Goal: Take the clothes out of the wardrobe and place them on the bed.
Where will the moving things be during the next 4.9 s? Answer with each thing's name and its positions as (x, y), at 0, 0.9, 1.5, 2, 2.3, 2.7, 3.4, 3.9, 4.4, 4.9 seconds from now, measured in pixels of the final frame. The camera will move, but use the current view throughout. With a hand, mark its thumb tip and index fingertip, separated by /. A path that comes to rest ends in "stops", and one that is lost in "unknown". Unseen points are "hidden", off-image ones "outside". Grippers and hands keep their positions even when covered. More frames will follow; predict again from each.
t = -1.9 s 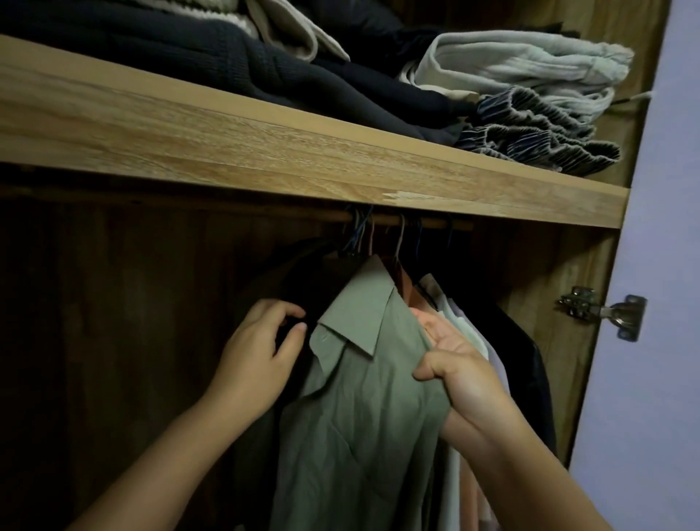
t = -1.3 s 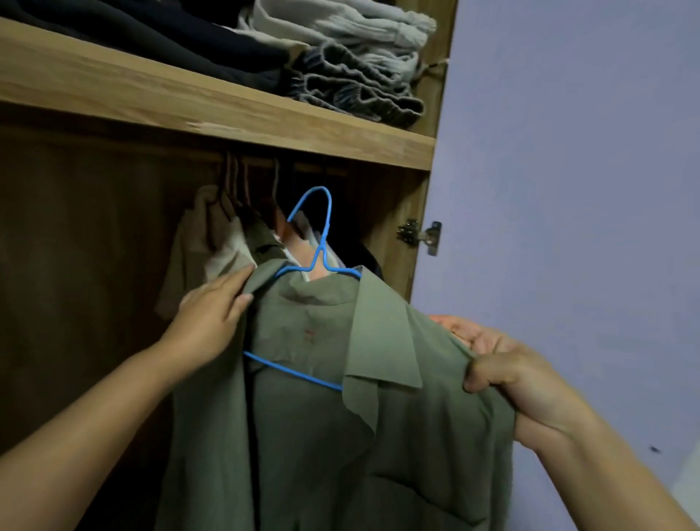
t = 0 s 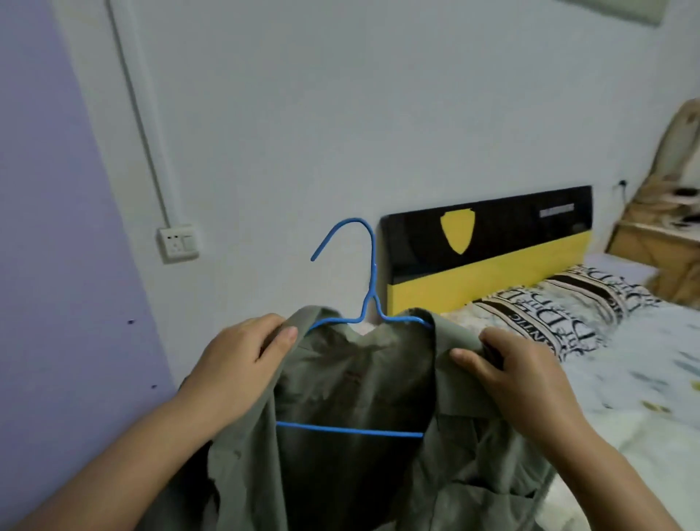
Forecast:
sage green shirt on blue hanger: (350, 460) outside outside outside outside outside outside outside outside hidden
left hand: (292, 331)/(285, 343) outside outside outside outside outside outside outside/(678, 320) (629, 366)/(590, 341) (415, 461)/(363, 413)
right hand: (446, 352)/(493, 370) outside outside outside outside outside outside outside (675, 367)/(637, 339) (466, 428)/(422, 387)

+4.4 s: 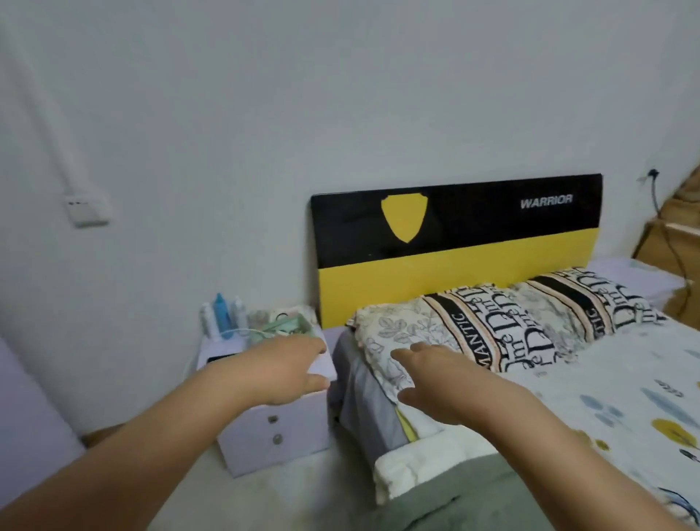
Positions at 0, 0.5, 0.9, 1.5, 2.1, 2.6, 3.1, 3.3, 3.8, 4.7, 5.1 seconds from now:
left hand: (333, 376)/(330, 343) outside outside unknown
right hand: (395, 385)/(389, 348) outside/(1, 362) outside outside unknown

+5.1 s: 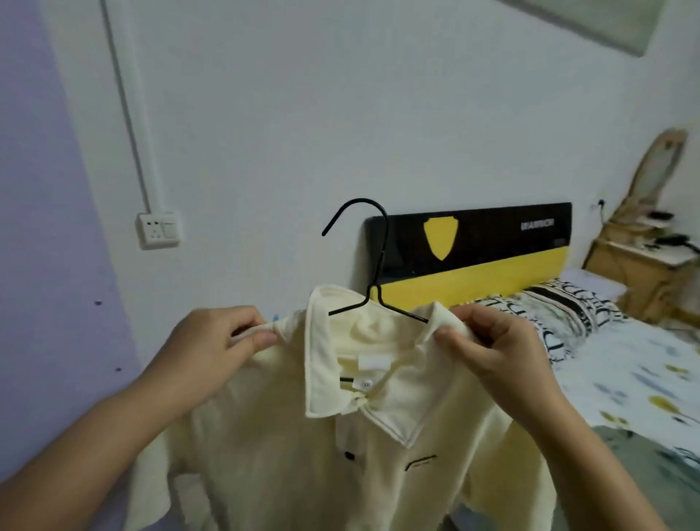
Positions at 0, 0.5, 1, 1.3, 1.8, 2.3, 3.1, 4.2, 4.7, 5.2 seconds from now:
cream polo shirt on black hanger: (350, 449) (691, 509) outside outside outside outside outside hidden hidden hidden
left hand: (286, 332)/(263, 344) (580, 358)/(581, 373) outside outside outside (686, 423)/(675, 422) (677, 404)/(667, 403) (474, 374)/(447, 351) (287, 495)/(232, 451) outside
right hand: (433, 331)/(427, 332) outside outside outside outside outside outside (509, 364)/(488, 338) (344, 435)/(309, 386) outside

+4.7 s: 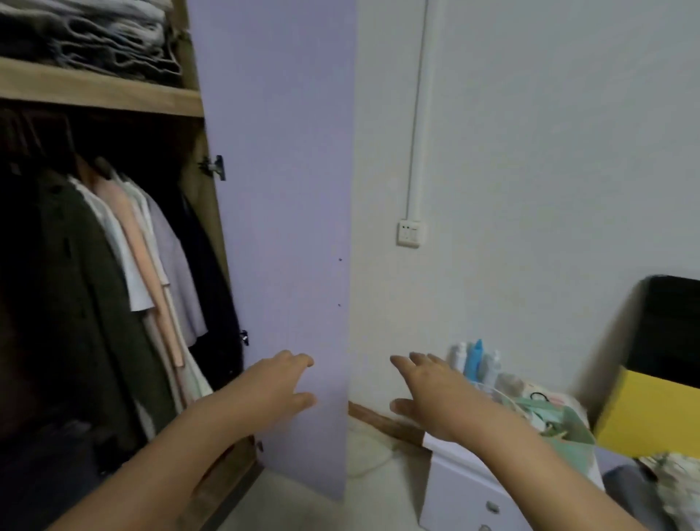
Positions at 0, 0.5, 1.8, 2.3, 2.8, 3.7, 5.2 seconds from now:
dark green striped shirt on pink hanger: (98, 312) (98, 312) (78, 270) (43, 264) (61, 273) (242, 330) outside
left hand: (323, 387)/(319, 348) (152, 321)/(153, 291) outside outside outside (153, 241)/(156, 248) (602, 434)/(588, 417)
right hand: (382, 395)/(388, 353) (213, 328)/(215, 294) (35, 196)/(30, 193) (5, 196)/outside (44, 207)/(10, 173) (291, 258)/(267, 248) outside

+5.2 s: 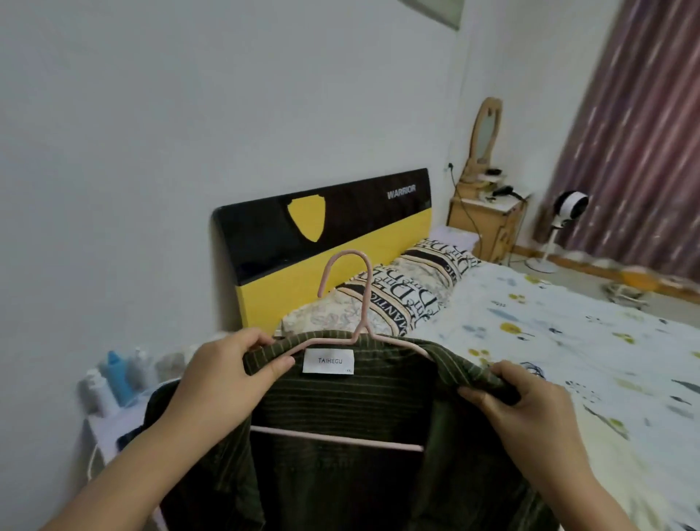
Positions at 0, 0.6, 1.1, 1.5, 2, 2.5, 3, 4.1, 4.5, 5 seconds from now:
dark green striped shirt on pink hanger: (345, 460) (482, 472) (538, 456) (544, 432) (512, 473) (490, 481) (490, 481) (490, 481) hidden hidden
left hand: (295, 355)/(283, 353) (493, 334)/(485, 332) (551, 298)/(552, 301) (565, 298)/(566, 299) (543, 353)/(536, 345) (548, 357)/(543, 354) (497, 317)/(490, 305) (289, 395)/(241, 376) outside unknown
right hand: (456, 393)/(480, 400) (639, 414)/(669, 424) (692, 370)/outside (667, 346)/(676, 345) (616, 376)/(625, 373) (571, 392)/(576, 392) (517, 340)/(520, 324) (364, 358)/(343, 323) (189, 479)/(148, 433) unknown

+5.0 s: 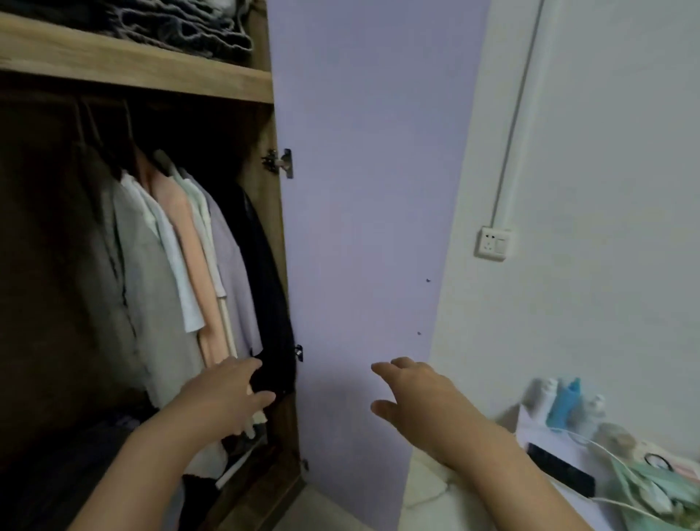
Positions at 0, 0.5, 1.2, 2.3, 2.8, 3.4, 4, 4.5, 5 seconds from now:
gray blazer on white hanger: (142, 296) (142, 296) (142, 296) (124, 266) (192, 310) (295, 355) (396, 428) outside hidden
left hand: (281, 383)/(268, 347) (189, 305)/(168, 285) (88, 235)/(77, 213) (16, 206)/(12, 182) (86, 209)/(83, 191) (216, 260)/(215, 272) (351, 302)/(344, 305) (686, 500)/(670, 493) unknown
right hand: (369, 395)/(371, 362) (234, 293)/(230, 279) (102, 214)/(108, 173) (77, 210)/(51, 171) (211, 248)/(170, 226) (317, 274)/(347, 284) (450, 371)/(486, 416) unknown

